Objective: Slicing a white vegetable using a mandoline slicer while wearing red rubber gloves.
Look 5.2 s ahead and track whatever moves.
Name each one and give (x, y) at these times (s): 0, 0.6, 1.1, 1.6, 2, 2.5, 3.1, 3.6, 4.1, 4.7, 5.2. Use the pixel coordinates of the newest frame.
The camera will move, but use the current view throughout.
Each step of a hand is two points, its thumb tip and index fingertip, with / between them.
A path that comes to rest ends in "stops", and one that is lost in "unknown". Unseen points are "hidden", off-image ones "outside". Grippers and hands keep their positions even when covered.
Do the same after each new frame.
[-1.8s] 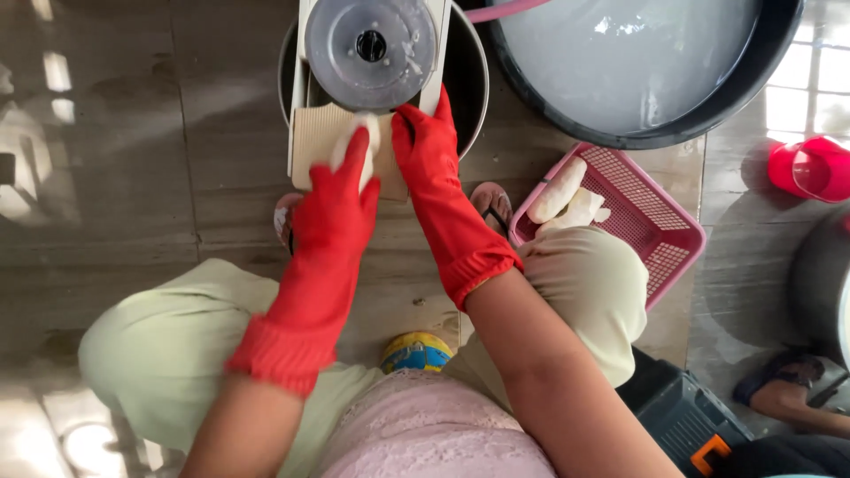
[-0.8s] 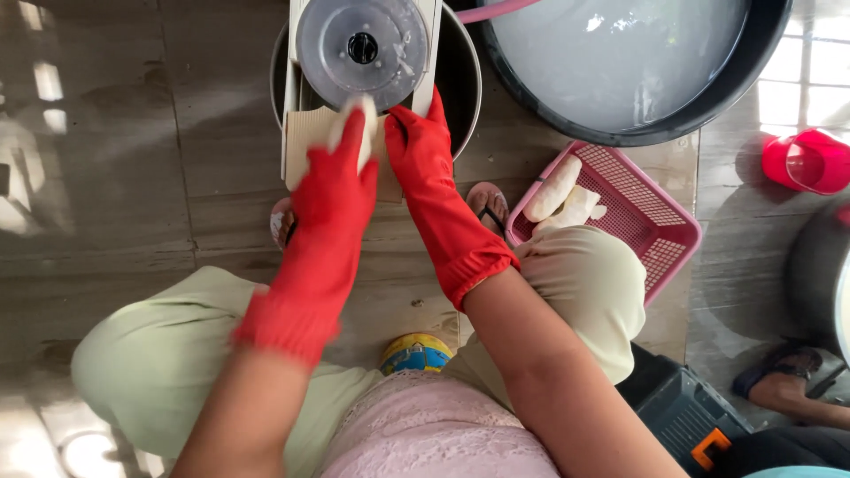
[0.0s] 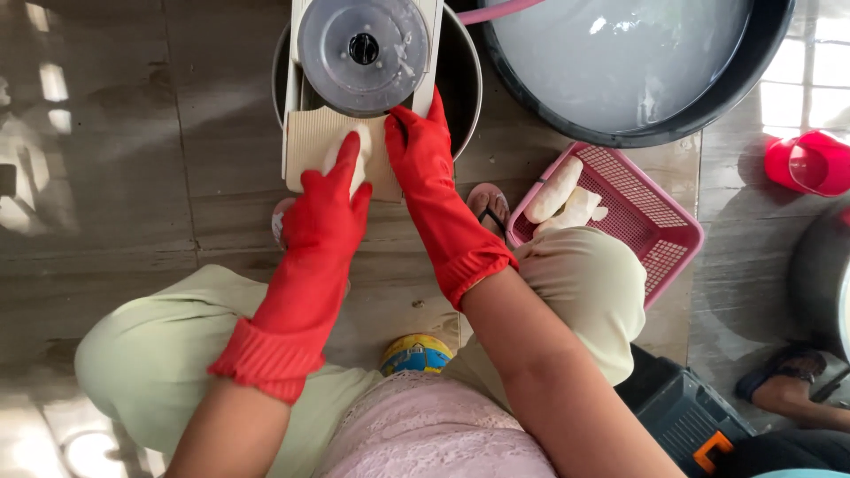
peeled white vegetable piece: (353, 153) (362, 114) (367, 95) (369, 78) (369, 99) (363, 81) (332, 103) (356, 159) (359, 80) (353, 163) (352, 163)
left hand: (362, 194)/(348, 141) (372, 151)/(360, 93) (378, 128)/(365, 69) (377, 113)/(359, 53) (381, 126)/(365, 70) (370, 113)/(352, 54) (322, 86)/(331, 64) (358, 188)/(343, 140) (356, 136)/(340, 72) (365, 186)/(345, 136) (359, 191)/(343, 142)
right hand: (391, 127)/(387, 109) (390, 129)/(391, 110) (389, 130)/(389, 110) (387, 125)/(388, 109) (389, 128)/(389, 108) (388, 126)/(388, 107) (391, 126)/(391, 108) (394, 102)/(401, 107) (387, 112)/(394, 108) stops

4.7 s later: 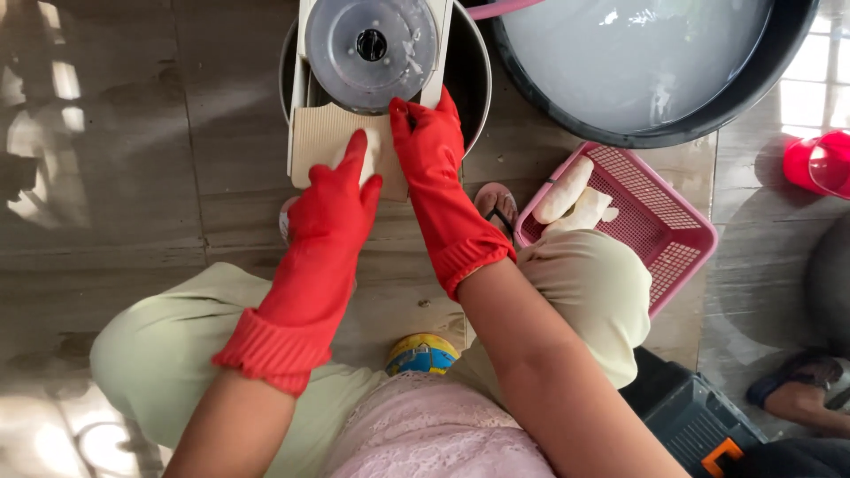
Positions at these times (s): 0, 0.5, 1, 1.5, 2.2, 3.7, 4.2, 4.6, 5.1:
peeled white vegetable piece: (363, 159) (362, 159) (376, 71) (385, 83) (371, 132) (383, 66) (382, 60) (384, 89) (384, 64)
left hand: (374, 183)/(355, 132) (369, 187)/(353, 138) (382, 96)/(365, 41) (393, 111)/(376, 54) (375, 161)/(364, 105) (391, 93)/(375, 31) (385, 86)/(370, 27) (396, 108)/(380, 58) (396, 78)/(377, 29)
right hand: (395, 110)/(399, 109) (395, 111)/(400, 106) (398, 112)/(402, 103) (399, 114)/(404, 102) (398, 113)/(404, 108) (398, 119)/(401, 101) (398, 118)/(403, 105) (389, 112)/(414, 93) (393, 114)/(406, 101)

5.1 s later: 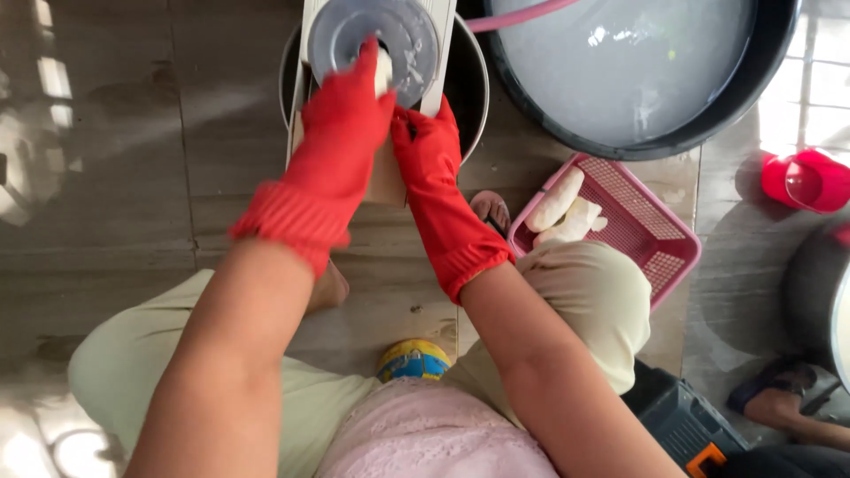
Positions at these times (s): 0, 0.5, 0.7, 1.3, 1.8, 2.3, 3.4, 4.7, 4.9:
peeled white vegetable piece: (381, 72) (390, 70) (364, 152) (379, 105) (349, 137) (351, 142) (360, 142) (366, 120) (369, 126)
left hand: (393, 86)/(375, 37) (396, 93)/(380, 37) (369, 177)/(361, 119) (389, 125)/(370, 71) (364, 151)/(350, 111) (355, 166)/(348, 117) (367, 167)/(355, 131) (371, 141)/(361, 107) (377, 144)/(366, 118)
right hand: (389, 121)/(402, 108) (398, 126)/(402, 111) (396, 119)/(402, 112) (396, 125)/(401, 113) (393, 113)/(429, 92) (397, 111)/(406, 107) (394, 116)/(400, 114) (397, 121)/(404, 114) (391, 121)/(424, 99)

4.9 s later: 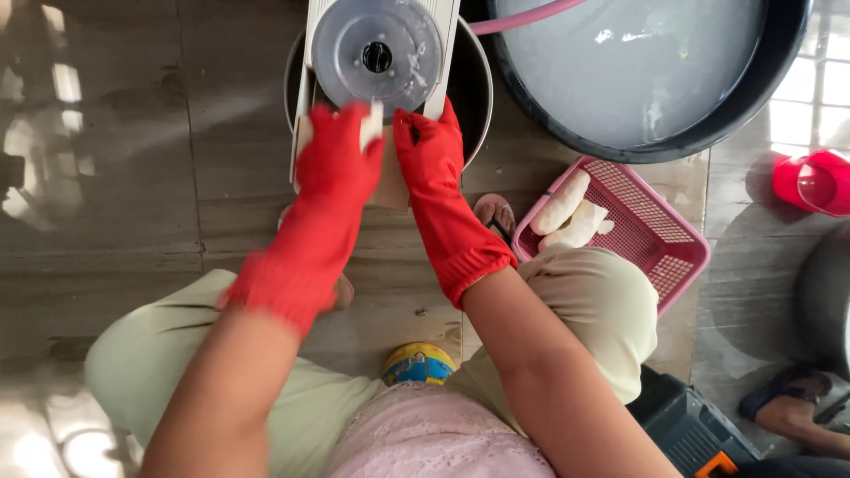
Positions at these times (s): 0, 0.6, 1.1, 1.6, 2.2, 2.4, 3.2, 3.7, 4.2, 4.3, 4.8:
peeled white vegetable piece: (369, 123) (379, 75) (380, 71) (382, 66) (372, 101) (368, 130) (366, 133) (364, 140) (361, 148) (366, 127) (369, 114)
left hand: (378, 141)/(367, 116) (388, 93)/(375, 67) (386, 92)/(374, 62) (387, 85)/(373, 56) (378, 123)/(365, 92) (372, 146)/(372, 115) (380, 149)/(369, 127) (374, 161)/(359, 138) (372, 169)/(356, 148) (375, 150)/(363, 126) (380, 130)/(364, 115)
right hand: (391, 118)/(424, 96) (389, 117)/(412, 96) (395, 126)/(398, 111) (398, 124)/(399, 108) (398, 119)/(403, 109) (390, 117)/(407, 103) (391, 121)/(401, 113) stops

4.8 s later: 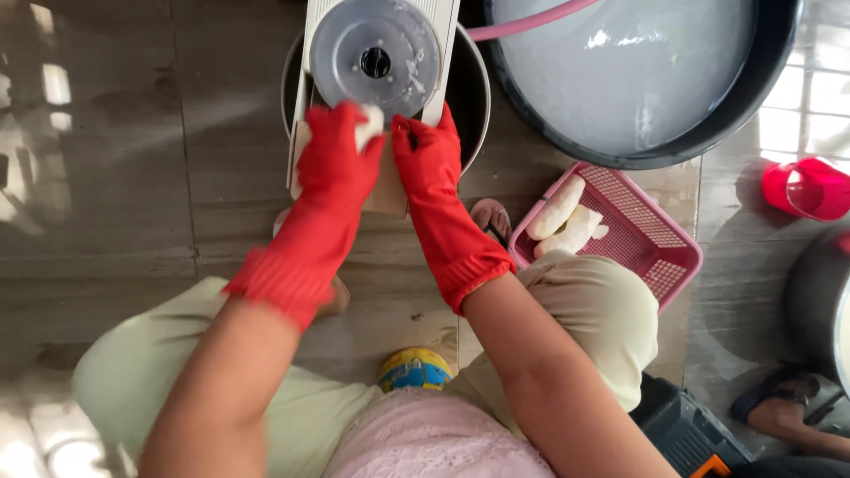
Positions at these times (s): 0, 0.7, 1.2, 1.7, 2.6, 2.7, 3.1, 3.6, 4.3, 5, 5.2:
peeled white vegetable piece: (368, 123) (378, 97) (374, 108) (371, 108) (379, 86) (367, 129) (374, 85) (375, 100) (360, 153) (371, 101) (375, 95)
left hand: (378, 139)/(362, 125) (389, 112)/(371, 94) (384, 126)/(368, 106) (381, 126)/(363, 105) (393, 99)/(374, 83) (381, 130)/(362, 126) (386, 96)/(366, 79) (385, 114)/(367, 94) (373, 169)/(357, 151) (382, 112)/(368, 97) (384, 102)/(369, 89)

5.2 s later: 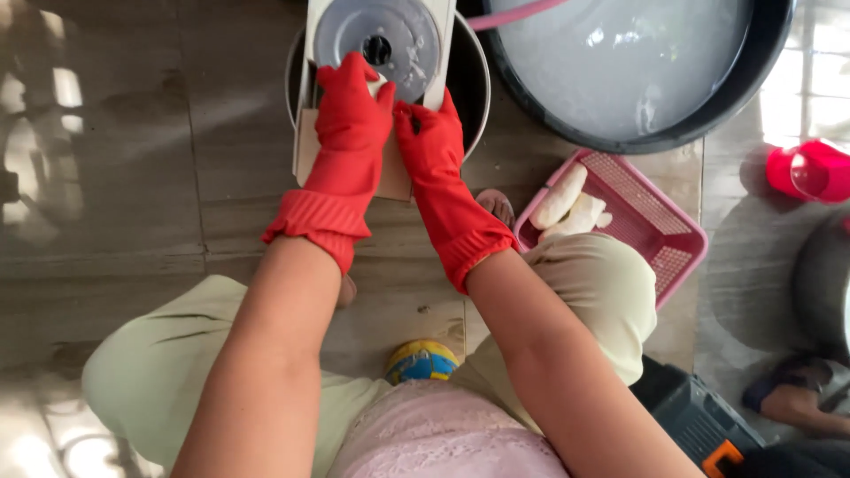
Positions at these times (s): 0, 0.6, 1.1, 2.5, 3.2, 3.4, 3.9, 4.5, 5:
peeled white vegetable piece: (376, 85) (370, 118) (384, 85) (371, 147) (384, 75) (383, 117) (380, 122) (373, 151) (371, 157)
left hand: (385, 92)/(370, 78) (378, 139)/(366, 110) (394, 98)/(381, 92) (377, 156)/(367, 142) (392, 81)/(380, 66) (397, 120)/(381, 112) (394, 124)/(379, 115) (382, 157)/(371, 153) (380, 166)/(367, 152)

